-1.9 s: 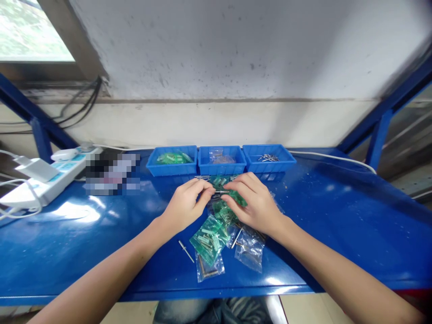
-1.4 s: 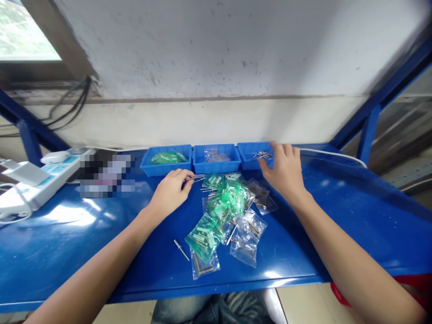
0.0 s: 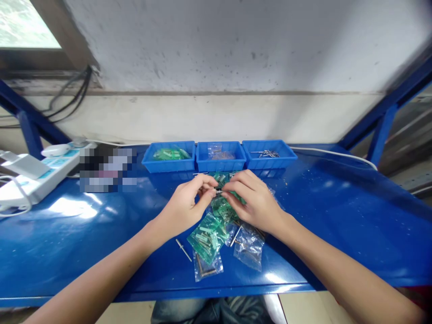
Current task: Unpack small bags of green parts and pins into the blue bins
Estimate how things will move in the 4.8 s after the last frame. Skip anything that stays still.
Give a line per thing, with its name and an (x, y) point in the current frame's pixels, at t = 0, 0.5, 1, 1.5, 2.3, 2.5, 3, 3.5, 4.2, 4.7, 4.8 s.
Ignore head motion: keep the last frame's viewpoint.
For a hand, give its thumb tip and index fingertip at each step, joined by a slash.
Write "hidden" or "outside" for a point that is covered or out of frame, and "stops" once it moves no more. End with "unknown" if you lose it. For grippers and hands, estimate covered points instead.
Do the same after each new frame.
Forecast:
silver rivet pin: (219, 191) (219, 191) (218, 190) (218, 189) (262, 153) hidden hidden hidden hidden hidden hidden
silver rivet pin: hidden hidden hidden hidden (201, 181) (202, 180) (219, 190) (217, 192) (218, 191) stops
left hand: (214, 192)/(216, 188) (213, 191)/(214, 194) (211, 189)/(211, 194) (208, 189)/(211, 197) (196, 177)/(198, 175) (196, 178)/(197, 179) (210, 188)/(213, 191) (214, 190)/(211, 203) (211, 190)/(209, 201) (210, 189)/(211, 191) (208, 187)/(208, 194)
right hand: (226, 194)/(223, 192) (227, 194)/(223, 192) (229, 194)/(222, 191) (227, 195)/(223, 192) (271, 152)/(280, 139) (240, 175)/(241, 165) (226, 192)/(223, 189) (221, 197)/(218, 199) (225, 194)/(219, 189) (227, 193)/(223, 190) (227, 192)/(223, 190)

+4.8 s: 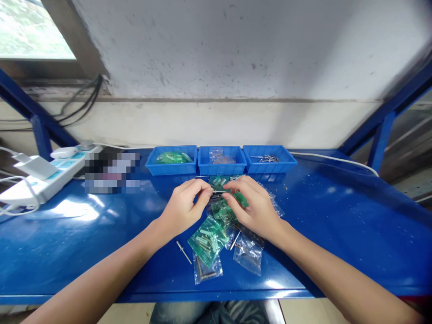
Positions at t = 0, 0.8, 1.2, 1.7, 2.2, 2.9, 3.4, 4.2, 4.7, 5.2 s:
silver rivet pin: (219, 191) (217, 190) (217, 193) (258, 158) hidden hidden hidden hidden hidden hidden
silver rivet pin: hidden hidden hidden (204, 190) (219, 194) (218, 194) (218, 192) (220, 192) (220, 192) (269, 150)
left hand: (209, 190)/(209, 197) (213, 193)/(214, 188) (209, 190)/(210, 198) (194, 189)/(196, 192) (209, 191)/(214, 196) (208, 189)/(209, 197) (209, 190)/(209, 198) (211, 192)/(213, 193) (212, 193)/(213, 193) (200, 180)/(201, 177)
right hand: (227, 195)/(223, 192) (229, 194)/(226, 195) (224, 199)/(222, 197) (258, 166)/(259, 160) (223, 197)/(219, 196) (225, 198)/(221, 196) (227, 197)/(223, 192) (228, 197)/(224, 195) (228, 197)/(224, 195) (268, 156)/(272, 147)

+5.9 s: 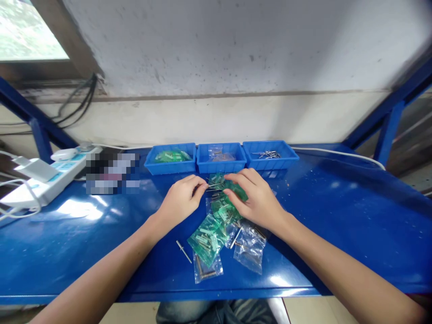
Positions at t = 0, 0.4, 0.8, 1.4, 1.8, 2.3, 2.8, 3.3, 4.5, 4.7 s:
silver rivet pin: (211, 185) (217, 192) (219, 190) (218, 190) (217, 192) (217, 190) (217, 192) (218, 194) (217, 195) (232, 177)
left hand: (205, 185)/(206, 190) (212, 191)/(213, 197) (211, 191)/(212, 191) (211, 192)/(212, 190) (210, 193)/(212, 191) (210, 192)/(211, 195) (209, 191)/(209, 199) (210, 192)/(211, 200) (209, 197)/(210, 209) (213, 200)/(216, 206)
right hand: (227, 191)/(223, 179) (226, 194)/(222, 193) (226, 194)/(223, 192) (226, 194)/(222, 193) (226, 195)/(223, 196) (227, 193)/(222, 195) (226, 195)/(225, 194) (225, 198)/(224, 196) (227, 200)/(225, 199) (244, 178)/(243, 180)

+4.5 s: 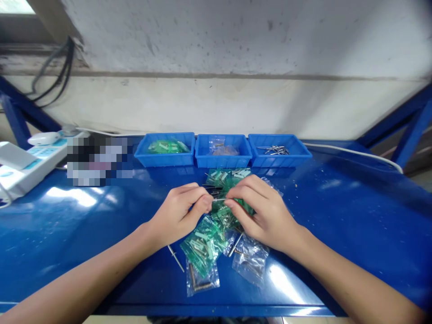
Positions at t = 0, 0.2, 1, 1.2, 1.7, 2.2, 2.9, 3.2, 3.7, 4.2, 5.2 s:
silver rivet pin: (219, 200) (238, 179) hidden hidden hidden hidden hidden hidden hidden hidden hidden
clear bag of screws: (250, 262) (250, 262) (248, 246) (247, 241) (224, 212) (225, 215) (225, 192) (221, 198) (227, 198) (226, 195) (224, 202)
left hand: (208, 199)/(208, 213) (212, 203)/(216, 209) (221, 214)/(223, 217) (220, 215)/(224, 215) (215, 206)/(218, 198) (220, 211)/(220, 202) (210, 185)/(213, 202) (215, 197)/(214, 196) (214, 206)/(225, 203) (216, 200)/(216, 202) (216, 196)/(218, 199)
right hand: (230, 204)/(227, 203) (252, 179)/(250, 182) (253, 269)/(249, 276) (254, 258)/(260, 269) (230, 205)/(230, 209) (230, 209)/(230, 211) (236, 205)/(239, 206) (228, 214)/(224, 204) (232, 201)/(233, 198) (236, 207)/(228, 203) (235, 213)/(225, 209)

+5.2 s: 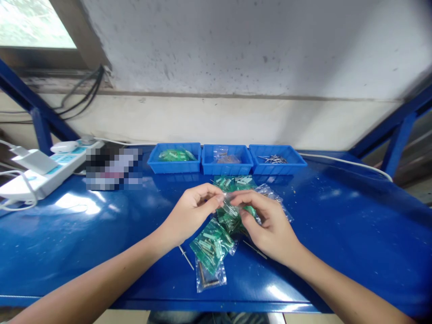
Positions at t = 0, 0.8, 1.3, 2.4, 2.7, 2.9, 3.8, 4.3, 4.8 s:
clear bag of screws: (231, 203) (242, 196) (230, 190) (225, 157) stops
bag of green plastic parts: (212, 247) (212, 247) (212, 247) (219, 212) (218, 186) (224, 185) stops
left hand: (224, 197)/(226, 200) (225, 213)/(233, 209) (219, 193)/(219, 193) (207, 202)/(205, 205) (211, 195)/(210, 197) (219, 202)/(220, 206) (208, 184)/(219, 188) (208, 199)/(221, 192) (210, 187)/(213, 188)
right hand: (241, 212)/(232, 208) (241, 201)/(243, 180) (236, 210)/(231, 205) (230, 178)/(224, 181) (233, 179)/(227, 177) (232, 189)/(233, 174) (238, 193)/(222, 182) (231, 191)/(230, 203) (238, 195)/(221, 186)

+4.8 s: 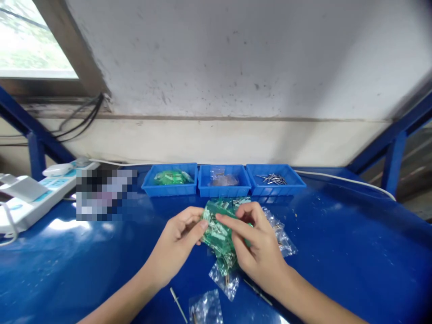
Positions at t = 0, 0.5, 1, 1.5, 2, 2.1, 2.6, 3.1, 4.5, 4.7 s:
bag of green plastic parts: (219, 227) (219, 215) (217, 229) (202, 248) (168, 178) (173, 178) (168, 181) stops
silver rivet pin: (178, 304) (178, 304) (178, 304) (178, 304) (178, 304) (178, 304) (178, 304) (170, 298) (205, 232) (207, 234)
left hand: (206, 220)/(209, 219) (202, 231)/(211, 226) (197, 229)/(213, 227) (191, 215)/(200, 203) (172, 160)/(171, 157) (181, 161)/(178, 162) (182, 175)/(180, 163) (185, 208)/(190, 205) (199, 234)/(201, 234) (198, 234)/(200, 239)
right hand: (236, 230)/(217, 220) (232, 229)/(219, 220) (223, 236)/(216, 235) (231, 234)/(210, 225) (230, 222)/(222, 204) (226, 231)/(218, 217) outside/(163, 320) (182, 302)/(186, 293) (218, 233)/(214, 239) (215, 237)/(213, 239)

